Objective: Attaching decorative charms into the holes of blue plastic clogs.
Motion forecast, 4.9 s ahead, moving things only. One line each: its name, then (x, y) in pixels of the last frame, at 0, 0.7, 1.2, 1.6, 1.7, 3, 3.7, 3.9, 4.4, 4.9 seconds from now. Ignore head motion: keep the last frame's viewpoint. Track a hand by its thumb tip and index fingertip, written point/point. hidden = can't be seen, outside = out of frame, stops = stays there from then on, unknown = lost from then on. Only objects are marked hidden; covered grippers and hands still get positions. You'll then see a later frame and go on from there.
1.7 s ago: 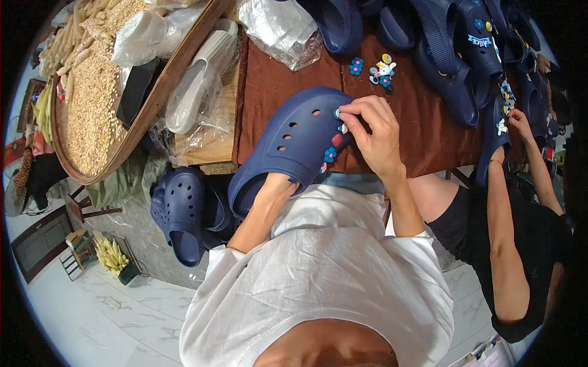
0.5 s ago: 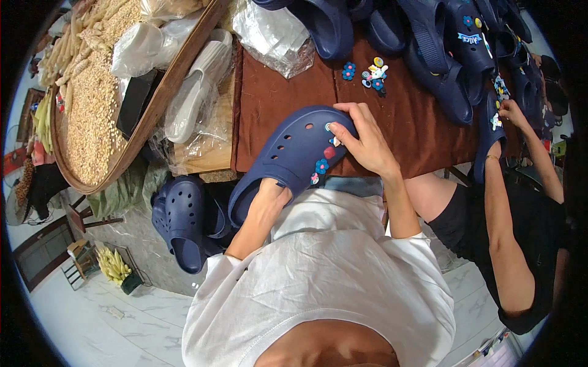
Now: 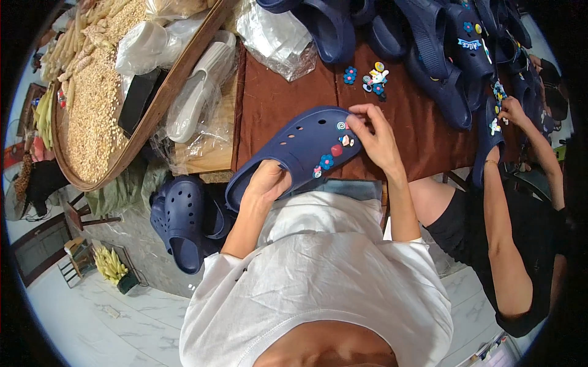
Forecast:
navy clog with flower charms: (294, 154) (299, 154) (293, 154) (295, 154) (295, 155) (301, 154) (292, 155) (290, 160) (287, 143) (287, 145)
lollipop charm: (343, 126) (347, 129) hidden hidden hidden (351, 141) hidden hidden hidden hidden
blue flower charm: (349, 79) (354, 83) (338, 128) (338, 131) (337, 134) (334, 134) hidden hidden hidden hidden
blue flower charm: (351, 71) (351, 71) (351, 71) (351, 71) (351, 71) (352, 74) (326, 131) (324, 136) (325, 136) (325, 142)
left hand: (290, 154)/(299, 138) (293, 153)/(300, 141) (311, 155)/(317, 137) (301, 166)/(301, 148) unknown
right hand: (348, 120)/(352, 110) (352, 92)/(354, 82) (341, 136)/(339, 120) (340, 136)/(345, 109) (339, 138)/(345, 109) (349, 83)/(356, 73) (320, 141)/(324, 123) (320, 145)/(323, 126) (323, 149)/(328, 126) (326, 151)/(326, 129)

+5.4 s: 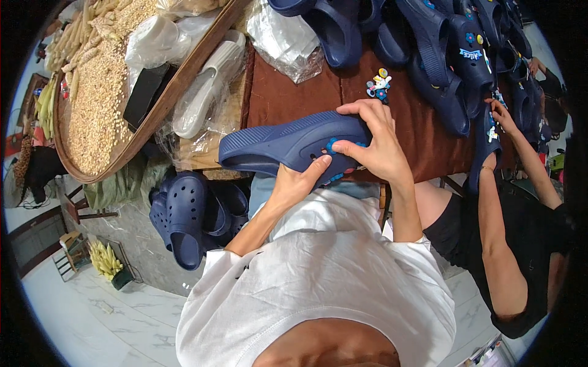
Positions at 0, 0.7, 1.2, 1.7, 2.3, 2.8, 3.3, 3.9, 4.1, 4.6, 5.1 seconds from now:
lollipop charm: hidden (362, 157) (362, 156) (364, 151) hidden hidden hidden (369, 146) (369, 147) (370, 148) hidden
blue flower charm: hidden (349, 144) (349, 143) (351, 137) hidden hidden (357, 137) stops
blue flower charm: (332, 146) (328, 136) (326, 134) (327, 129) (330, 131) (330, 138) (331, 134) (333, 129) (331, 130) (333, 131) hidden
lollipop charm: (370, 84) (370, 84) (369, 89) (363, 91) (317, 139) (321, 146) (322, 146) (323, 139) (322, 140) (324, 141) hidden
pale blue heart charm: hidden hidden hidden hidden (345, 73) (345, 73) (345, 73) (345, 73) (345, 73) (346, 75) (318, 134)
left hand: (330, 157)/(327, 136) (297, 148)/(303, 139) (294, 148)/(299, 141) (299, 137)/(305, 140) (304, 141)/(309, 137) (320, 147)/(314, 135) (320, 144)/(313, 128) (301, 138)/(306, 135) (297, 143)/(308, 146) (301, 145)/(312, 148) (301, 138)/(311, 137)
right hand: (336, 146)/(342, 111) (377, 91)/(377, 85) (367, 93)/(369, 82) (367, 96)/(367, 89) (322, 152)/(325, 145) (325, 161)/(325, 153) (326, 157)/(328, 148) (370, 90)/(368, 83) (354, 83)/(353, 73) (348, 77)/(352, 73) (332, 135)/(330, 127)

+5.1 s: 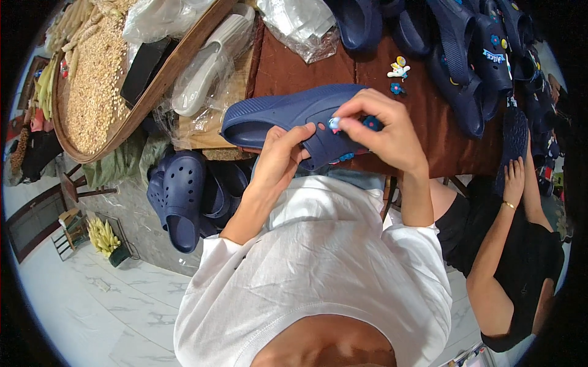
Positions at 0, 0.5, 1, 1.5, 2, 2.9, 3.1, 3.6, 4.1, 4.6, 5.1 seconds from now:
navy clog with flower charms: (308, 124) (309, 120) (310, 121) (312, 123) (317, 116) (387, 56) (416, 33) outside outside stops
navy plastic clog: (412, 31) (412, 31) (412, 31) (412, 31) (412, 31) (412, 31) (412, 31) (412, 31) (412, 31) (412, 18) (416, 23)
lollipop charm: hidden hidden hidden hidden hidden (424, 26) outside hidden hidden hidden hidden
blue flower charm: (371, 123) (372, 123) (372, 124) (373, 125) (369, 119) (393, 23) outside hidden hidden hidden hidden
blue flower charm: hidden hidden hidden (347, 120) (344, 111) (363, 35) (390, 6) hidden hidden hidden hidden
lollipop charm: hidden hidden hidden (336, 129) (333, 119) (359, 51) (389, 20) hidden hidden hidden hidden
pale blue heart charm: (334, 123) (323, 123) (325, 128) (326, 133) (327, 118) (361, 58) (391, 23) hidden hidden hidden hidden
left hand: (310, 123)/(321, 122) (317, 120)/(324, 122) (322, 127)/(322, 125) (326, 128)/(321, 114) (315, 115)/(315, 112) (338, 58)/(360, 55) (380, 103)/(394, 85) (301, 99)/(307, 90) (296, 95)/(303, 86) (353, 59)/(352, 38) (349, 55)/(343, 45)
right hand: (345, 123)/(344, 114) (328, 125)/(333, 117) (330, 134)/(330, 122) (349, 146)/(351, 137) (343, 147)/(345, 137) (317, 148)/(344, 109) (369, 117)/(389, 90) outside (408, 21)/(420, 7) (393, 40)/(399, 28) (395, 44)/(401, 34)

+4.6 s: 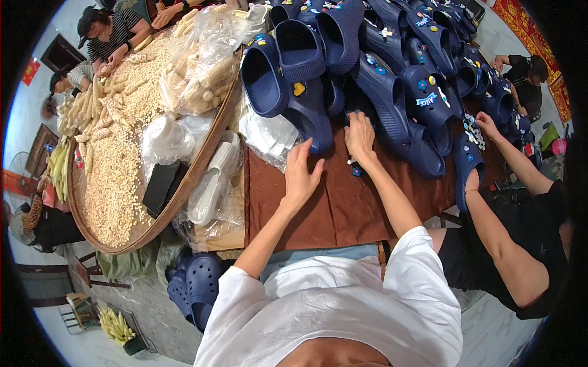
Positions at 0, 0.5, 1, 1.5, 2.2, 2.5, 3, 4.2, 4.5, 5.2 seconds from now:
navy plastic clog: (356, 101) (357, 108) (364, 154) (347, 188) (320, 224) stops
blue Alice banner charm: hidden hidden (360, 109) (344, 140) (339, 177) (333, 180) (334, 184) (357, 178) stops
pale blue heart charm: hidden hidden hidden (361, 155) (343, 206) (339, 210) (340, 212) (342, 214) (342, 213) (351, 197)
pale blue bear charm: hidden hidden (352, 131) (335, 175) (305, 212) stops
white rabbit charm: hidden hidden hidden hidden (359, 156) hidden hidden (363, 172) stops
left hand: (318, 159)/(312, 143) (315, 156)/(309, 149) (311, 155)/(305, 145) (328, 188)/(296, 168) (302, 236)/(298, 208) (301, 239)/(295, 213) (317, 232)/(313, 199) (306, 226)/(299, 206) (314, 219)/(299, 210) (303, 211)/(302, 210)
right hand: (348, 127)/(350, 115) (347, 133)/(350, 123) (362, 194)/(366, 180) (343, 240)/(347, 225) (362, 155)/(360, 146) (351, 161)/(350, 152) (336, 188)/(336, 176) (348, 189)/(359, 191) (335, 211)/(352, 219) (352, 193)/(354, 198)

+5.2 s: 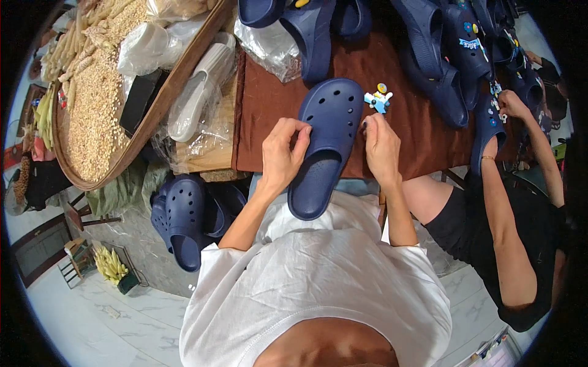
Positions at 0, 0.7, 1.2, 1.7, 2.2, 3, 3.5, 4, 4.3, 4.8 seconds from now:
navy plastic clog: (324, 147) (322, 150) (322, 148) (321, 151) (325, 147) (293, 135) (291, 134) (297, 130) (304, 123) (298, 117)
pale blue heart charm: (364, 124) (356, 69) stops
pale blue bear charm: (307, 138) (304, 137) (310, 135) (309, 134) (309, 133) (317, 141) (321, 137) (329, 138) (373, 106) hidden
left hand: (306, 131)/(305, 129) (299, 127)/(300, 130) (307, 138)/(309, 131) (304, 124)/(302, 126) (295, 164)/(298, 155) (293, 149)/(311, 145) (296, 147)/(306, 135) (293, 146)/(307, 135) (280, 136)/(293, 124) (242, 147)/(254, 135)
right hand: (366, 119)/(367, 126) (332, 138)/(333, 133) (338, 130)/(336, 128) (339, 131)/(336, 127) (341, 123)/(341, 121) (305, 155)/(331, 134) (308, 143)/(331, 135) (329, 131)/(335, 134) (371, 106)/(372, 106) (363, 117)/(365, 105)

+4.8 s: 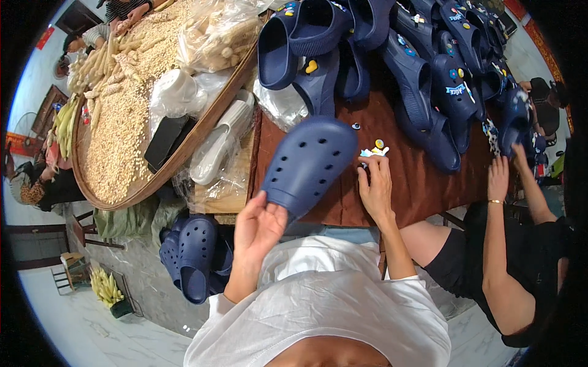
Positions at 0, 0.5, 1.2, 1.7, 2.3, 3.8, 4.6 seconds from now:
navy plastic clog: (305, 170) (261, 148) (263, 157) stops
navy clog with banner and yellow charms: (353, 71) (353, 71) (354, 70) (353, 80) (340, 158) (326, 190) (326, 190)
blue Alice banner charm: hidden hidden hidden hidden (345, 111) (344, 145) (361, 151)
left hand: (256, 193)/(267, 184) (231, 162)/(236, 156) (320, 155)/(307, 135) (322, 135)/(307, 121) (315, 150)/(300, 127) (322, 165)/(314, 151) (310, 162)/(312, 157)
right hand: (362, 169)/(363, 159) (362, 150)/(363, 141) (349, 97)/(368, 90) (356, 101)/(363, 102) (336, 217)/(349, 203) (336, 153)/(353, 154) (370, 151)/(372, 151)

